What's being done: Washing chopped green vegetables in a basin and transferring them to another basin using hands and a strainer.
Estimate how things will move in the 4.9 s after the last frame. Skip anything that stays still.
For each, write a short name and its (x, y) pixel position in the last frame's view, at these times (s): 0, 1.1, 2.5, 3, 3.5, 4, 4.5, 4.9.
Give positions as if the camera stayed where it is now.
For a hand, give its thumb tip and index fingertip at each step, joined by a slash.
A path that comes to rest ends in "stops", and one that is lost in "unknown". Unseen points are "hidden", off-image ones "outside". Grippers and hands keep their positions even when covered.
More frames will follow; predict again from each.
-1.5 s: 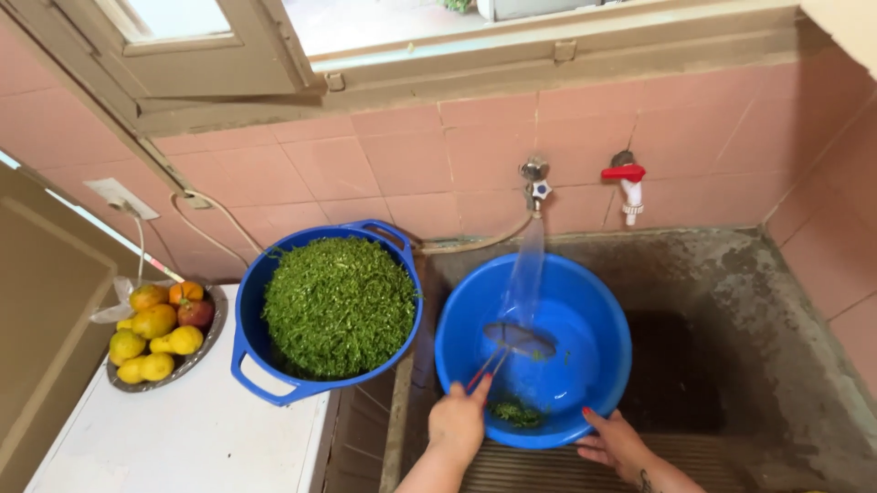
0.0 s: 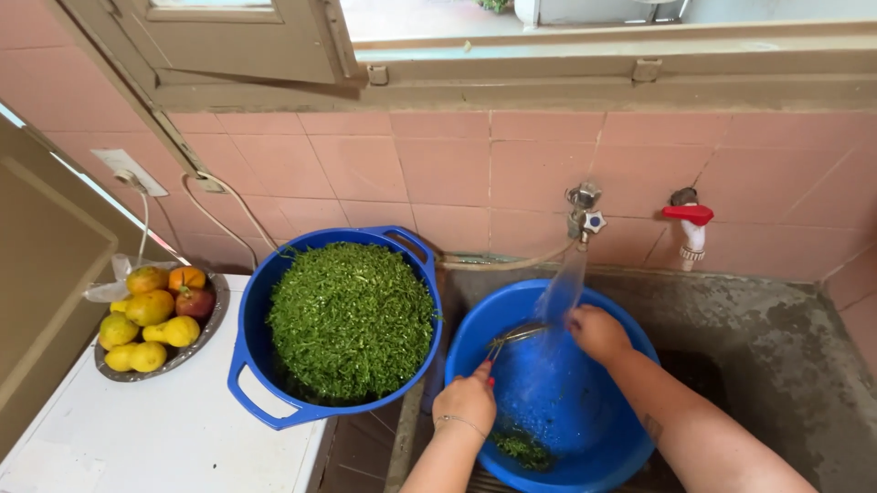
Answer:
wire strainer with red handle: (523, 333) (525, 340) (508, 334) (517, 329) (506, 327) (521, 330) (519, 330) (508, 334)
left hand: (486, 379)/(490, 363) (444, 410)/(451, 394) (439, 414)/(447, 399) (447, 413)/(454, 396) (441, 413)/(447, 395) (450, 416)/(456, 398) (444, 417)/(454, 402) (434, 424)/(443, 408)
right hand: (573, 327)/(568, 330) (556, 319)/(557, 314) (552, 311)/(553, 311) (545, 327)/(552, 324) (578, 345)/(578, 349) (555, 316)/(553, 304) stops

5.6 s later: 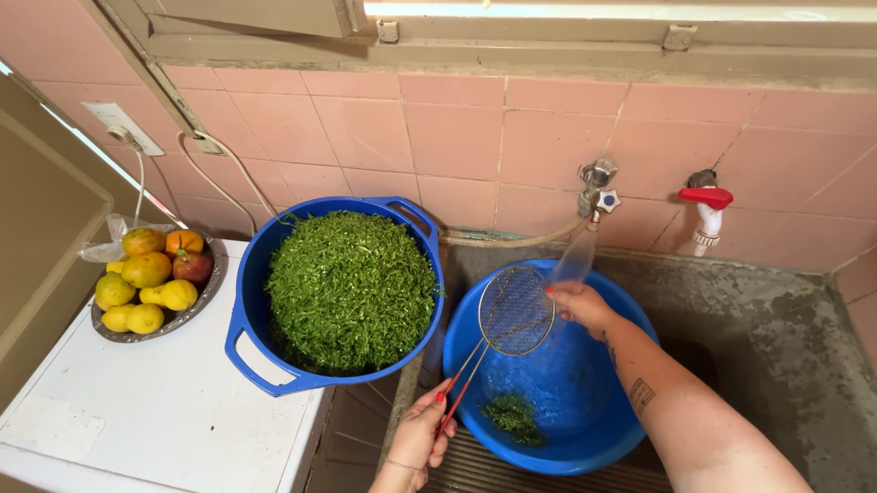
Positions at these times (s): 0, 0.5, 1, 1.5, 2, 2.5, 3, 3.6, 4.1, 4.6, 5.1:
wire strainer with red handle: (517, 311) (518, 307) (534, 311) (575, 314) (546, 293) (567, 291) (577, 278) (576, 274) (565, 302) (523, 353) (530, 398)
left hand: (443, 396)/(450, 380) (451, 392)/(457, 377) (467, 386)/(473, 372) (498, 371)/(503, 358) (503, 378)/(505, 349) (490, 382)/(493, 348) (502, 345)/(508, 318) (500, 331)/(508, 311) (487, 368)/(487, 339) (442, 456)/(450, 424) outside/(451, 483)
right hand: (549, 292)/(550, 289) (566, 295)/(552, 290) (561, 275)/(551, 280) (571, 275)/(561, 278) (579, 279)/(568, 280) (602, 309)/(599, 305) (564, 307)/(569, 277) (585, 294)/(562, 279) (584, 288)/(568, 280) (644, 408)/(631, 381) (626, 440)/(632, 427)

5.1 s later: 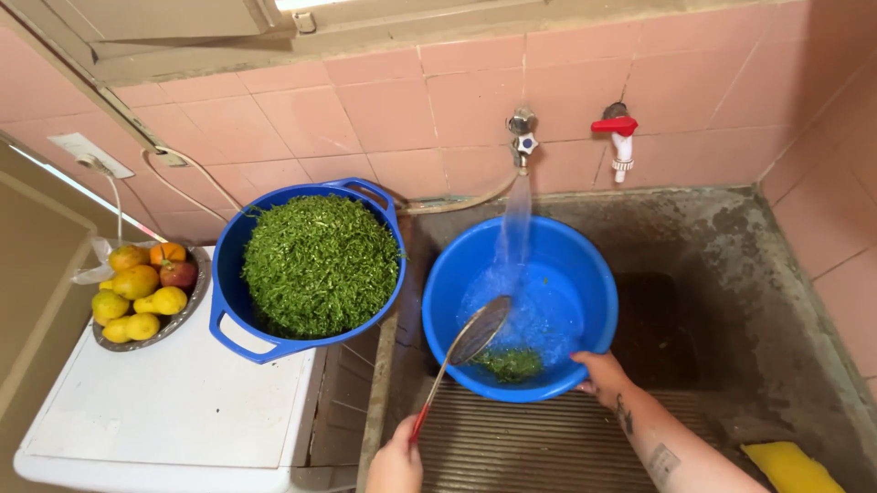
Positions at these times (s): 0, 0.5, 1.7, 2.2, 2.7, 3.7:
wire strainer with red handle: (480, 330) (432, 322) (232, 312) (181, 352) (133, 391) hidden
blue two-handled colander of chopped greens: (310, 266) (310, 266) (310, 266) (310, 266) (310, 266) (425, 342)
left hand: (411, 441)/(419, 413) (393, 461)/(392, 430) (280, 486)/(271, 456) unknown
right hand: (572, 354)/(580, 345) (570, 364)/(572, 354) (528, 342)/(527, 315) (407, 251)/(394, 235) (373, 217)/(363, 210) (570, 378)/(567, 385)

